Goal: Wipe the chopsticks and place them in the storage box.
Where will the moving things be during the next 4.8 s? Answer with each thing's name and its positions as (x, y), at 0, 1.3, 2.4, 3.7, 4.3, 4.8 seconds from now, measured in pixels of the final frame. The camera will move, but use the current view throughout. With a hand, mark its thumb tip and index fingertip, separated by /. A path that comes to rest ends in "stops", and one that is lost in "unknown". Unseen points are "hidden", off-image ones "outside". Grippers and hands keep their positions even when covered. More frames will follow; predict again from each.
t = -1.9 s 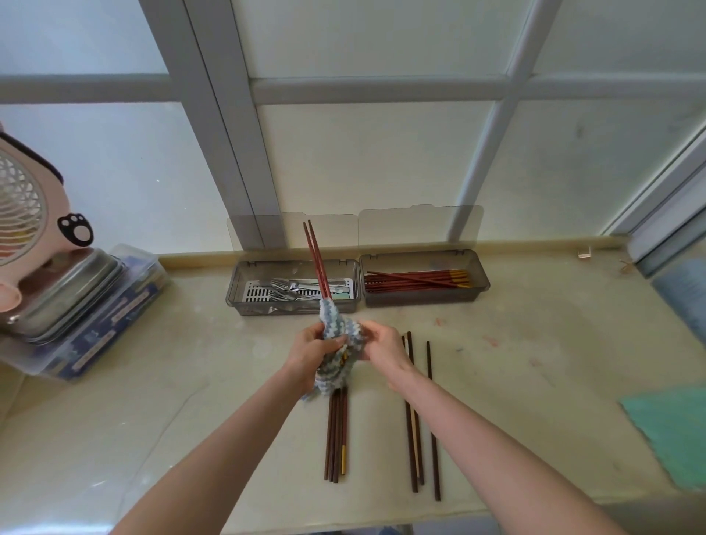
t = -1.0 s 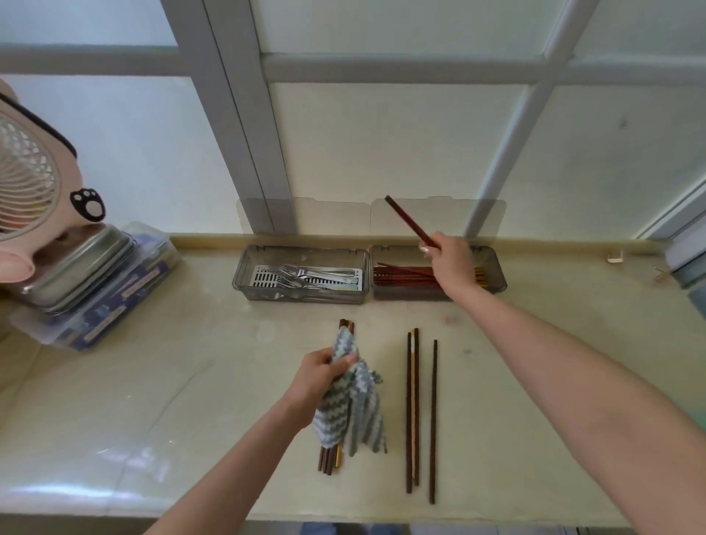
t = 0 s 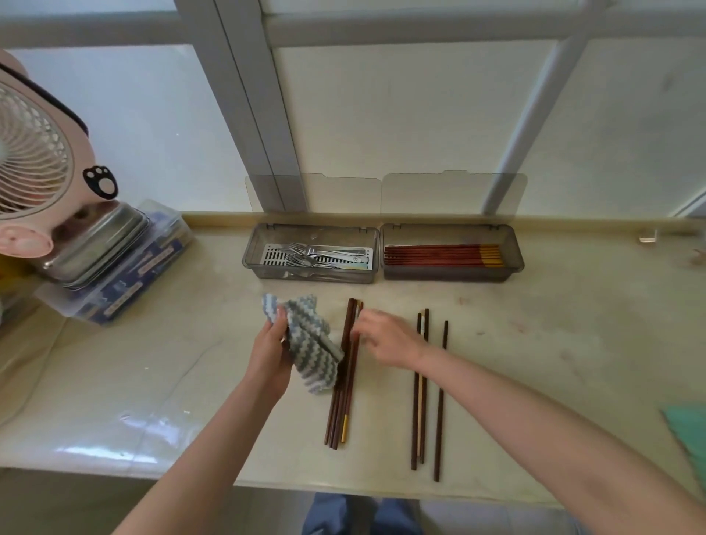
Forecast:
blue-and-white striped cloth: (308, 343) (285, 360) (304, 358) (342, 335) (333, 361) (332, 360)
red chopstick pair with yellow ends: (352, 375) (352, 375) (378, 393) (343, 283) (329, 304) (326, 311)
dark brown chopstick pair: (343, 373) (340, 375) (366, 388) stops
single brown chopstick: (336, 381) (329, 386) (295, 391) stops
left hand: (286, 309)/(304, 311) (260, 326)/(285, 330) (281, 322)/(302, 328) (358, 321)/(358, 332) (337, 314)/(351, 325) (344, 323)/(349, 332)
right hand: (368, 337)/(354, 337) (345, 376)/(329, 367) (397, 384)/(384, 388) (346, 258)/(351, 258) (349, 297)/(337, 287) (359, 314)/(334, 279)

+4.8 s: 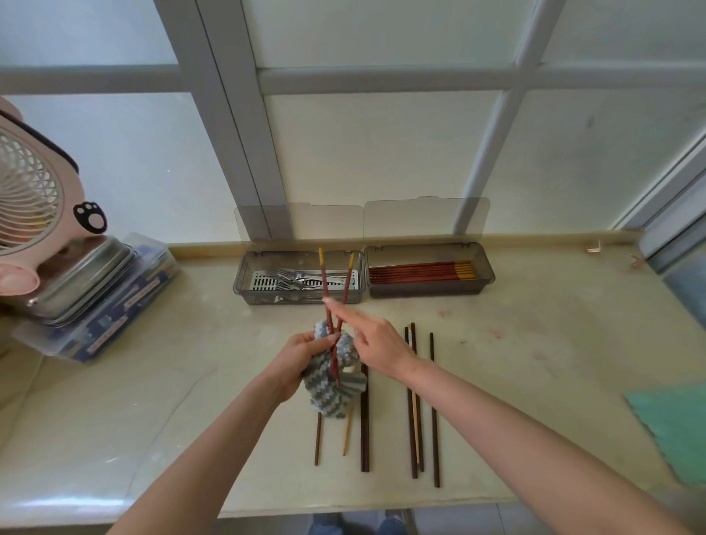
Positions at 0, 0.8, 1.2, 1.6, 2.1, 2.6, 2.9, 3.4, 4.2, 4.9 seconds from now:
blue-and-white striped cloth: (331, 375) (335, 349) (304, 314) (279, 303) (323, 327) (341, 363) (345, 369) (349, 344) (307, 304) (314, 324)
red chopstick pair with yellow ends: (334, 320) (341, 304) (335, 300) (320, 306) (289, 291) (349, 319) (367, 304) (347, 313) (303, 294) (432, 278)
left hand: (340, 339)/(345, 347) (305, 307)/(320, 311) (296, 301)/(299, 290) (273, 292)/(276, 290) (312, 305)/(317, 306) (341, 336)/(353, 344) (345, 351)/(359, 354) (348, 323)/(355, 315) (288, 289)/(287, 281) (292, 307)/(300, 299)
right hand: (353, 330)/(329, 298) (403, 298)/(400, 298) (397, 309)/(397, 310) (380, 325)/(380, 323) (344, 321)/(340, 323) (350, 289)/(336, 303) (372, 274)/(359, 283) (339, 288)/(331, 293) (364, 321)/(355, 322) (499, 283)/(492, 283)

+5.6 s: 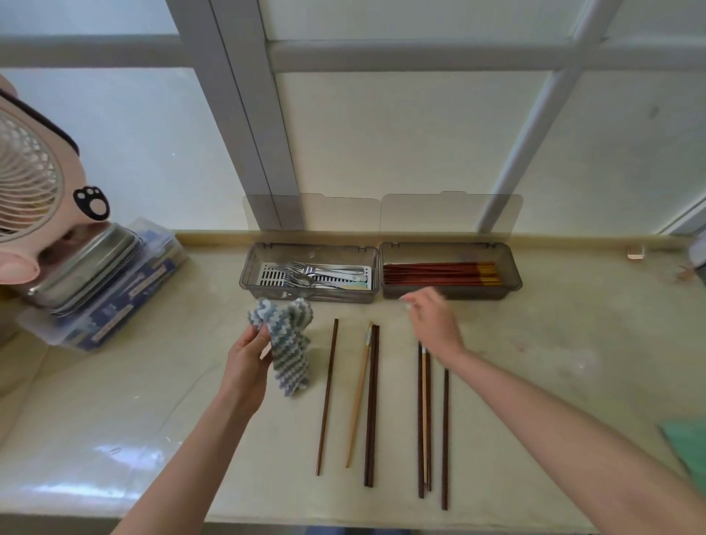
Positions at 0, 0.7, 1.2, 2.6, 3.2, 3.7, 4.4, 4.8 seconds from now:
blue-and-white striped cloth: (286, 340) (288, 350) (306, 349) (284, 377) (317, 361) (318, 366) (332, 380) (334, 367)
light bamboo chopstick pair: (360, 395) (360, 395) (360, 395) (353, 394) (336, 425) (340, 382) (335, 354) (403, 277)
left hand: (270, 326)/(282, 315) (264, 340)/(282, 324) (285, 340)/(300, 325) (270, 358)/(294, 356) (305, 336)/(321, 343) (315, 342)/(330, 349) (329, 354)/(337, 373) (325, 339)/(339, 351)
right hand: (413, 306)/(404, 299) (409, 374)/(415, 354) (429, 369)/(433, 359) (351, 352)/(356, 354) (317, 385)/(322, 395) (317, 349)/(335, 376) (373, 270)/(366, 286) (471, 238)/(466, 246)

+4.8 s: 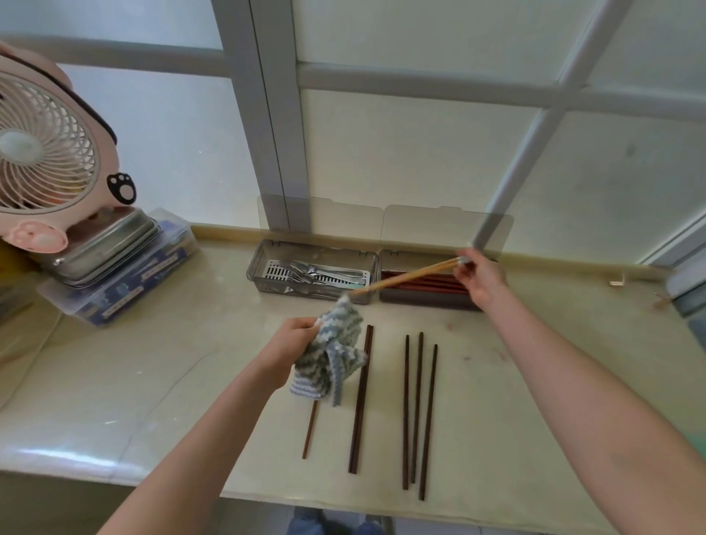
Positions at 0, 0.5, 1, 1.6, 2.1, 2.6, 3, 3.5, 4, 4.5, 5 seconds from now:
blue-and-white striped cloth: (330, 353) (327, 347) (297, 332) (269, 353) (312, 349) (317, 357) (310, 374) (312, 385) (321, 371) (319, 357) (299, 385)
light bamboo chopstick pair: (399, 279) (441, 280) (435, 286) stops
dark brown chopstick pair: (362, 398) (362, 398) (362, 398) (349, 389) (325, 326) (323, 354) (317, 377) (312, 415) (311, 416) (314, 355) (353, 311)
left hand: (324, 326)/(335, 339) (315, 323)/(330, 326) (298, 307)/(305, 308) (270, 332)/(278, 329) (301, 327)/(311, 324) (315, 337)/(326, 336) (313, 358)/(317, 363) (328, 350)/(326, 364) (339, 337)/(336, 353) (338, 331)/(329, 346) (311, 361)/(307, 377)
right hand: (463, 249)/(458, 255) (475, 273)/(478, 280) (382, 363)/(353, 363) (363, 370)/(352, 369) (336, 329)/(334, 326) (336, 337)/(318, 310) (342, 293)/(348, 266) (320, 323)/(318, 321) (331, 321)/(328, 321) (352, 278)/(351, 276) (406, 248)/(404, 247)

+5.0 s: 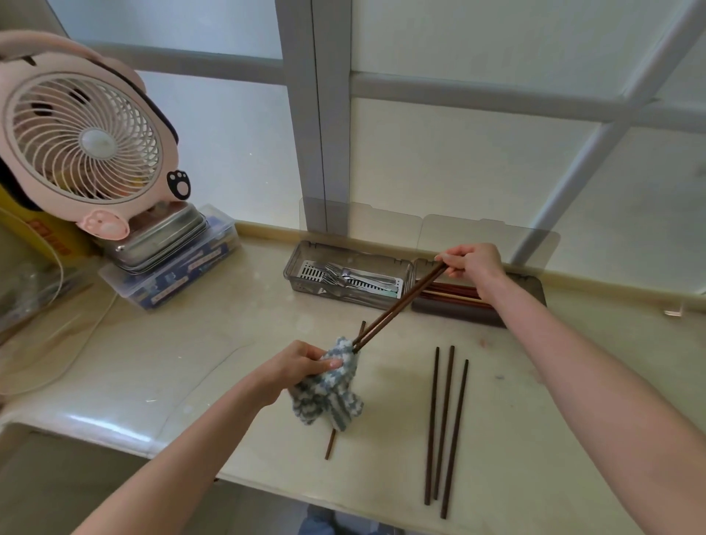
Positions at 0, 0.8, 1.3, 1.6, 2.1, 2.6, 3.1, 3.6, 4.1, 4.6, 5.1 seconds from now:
blue-and-white striped cloth: (329, 386) (357, 362) (344, 363) (314, 361) (337, 339) (352, 332) (379, 326) (360, 329) (356, 331) (324, 297) (346, 310)
dark brown chopstick pair: (386, 318) (343, 401) (377, 326) (484, 291) (477, 304) (472, 301) (473, 303) stops
dark brown chopstick pair: (438, 425) (438, 425) (438, 425) (438, 425) (438, 425) (438, 425) (438, 425) (436, 421) (435, 416) (424, 422) (400, 350)
left hand: (342, 363)/(336, 379) (372, 330)/(369, 345) (370, 336)/(353, 351) (326, 328)/(325, 336) (331, 304)/(339, 315) (347, 299)/(357, 310) (374, 286)/(385, 291) (343, 296)/(362, 300) (338, 299)/(361, 304) (312, 281)/(327, 273) (341, 296)/(354, 283)
right hand: (445, 259)/(442, 258) (370, 311)/(363, 311) (431, 282)/(430, 278) (549, 292)/(550, 291) (540, 308)/(545, 309) (531, 313)/(528, 311) (514, 308)/(531, 294) (442, 381)/(447, 381) (442, 367)/(446, 372) (434, 448)/(407, 433) (398, 360)/(388, 343)

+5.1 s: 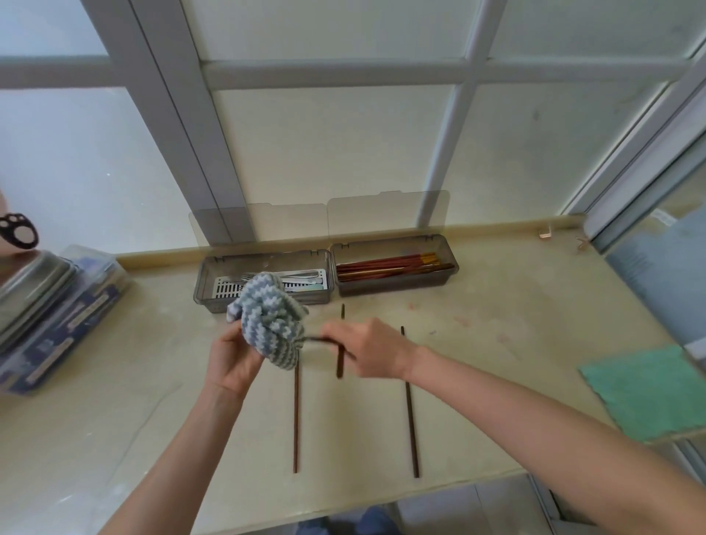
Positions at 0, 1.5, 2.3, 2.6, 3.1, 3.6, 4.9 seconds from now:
blue-and-white striped cloth: (270, 319) (323, 345) (318, 347) (312, 347) (317, 337) (323, 335) (320, 389)
dark brown chopstick pair: (334, 342) (303, 384) (294, 409) (282, 400) (313, 406) (306, 407) (359, 310)
left hand: (259, 307)/(271, 288) (319, 317)/(328, 318) (317, 297)/(334, 304) (319, 297)/(334, 309) (314, 324)/(317, 318) (320, 314)/(325, 314) (322, 359)/(323, 374)
right hand: (337, 351)/(322, 338) (327, 282)/(313, 274) (327, 282)/(313, 281) (325, 300)/(316, 289) (317, 299)/(309, 293) (321, 295)/(316, 298) (396, 244)/(399, 246)

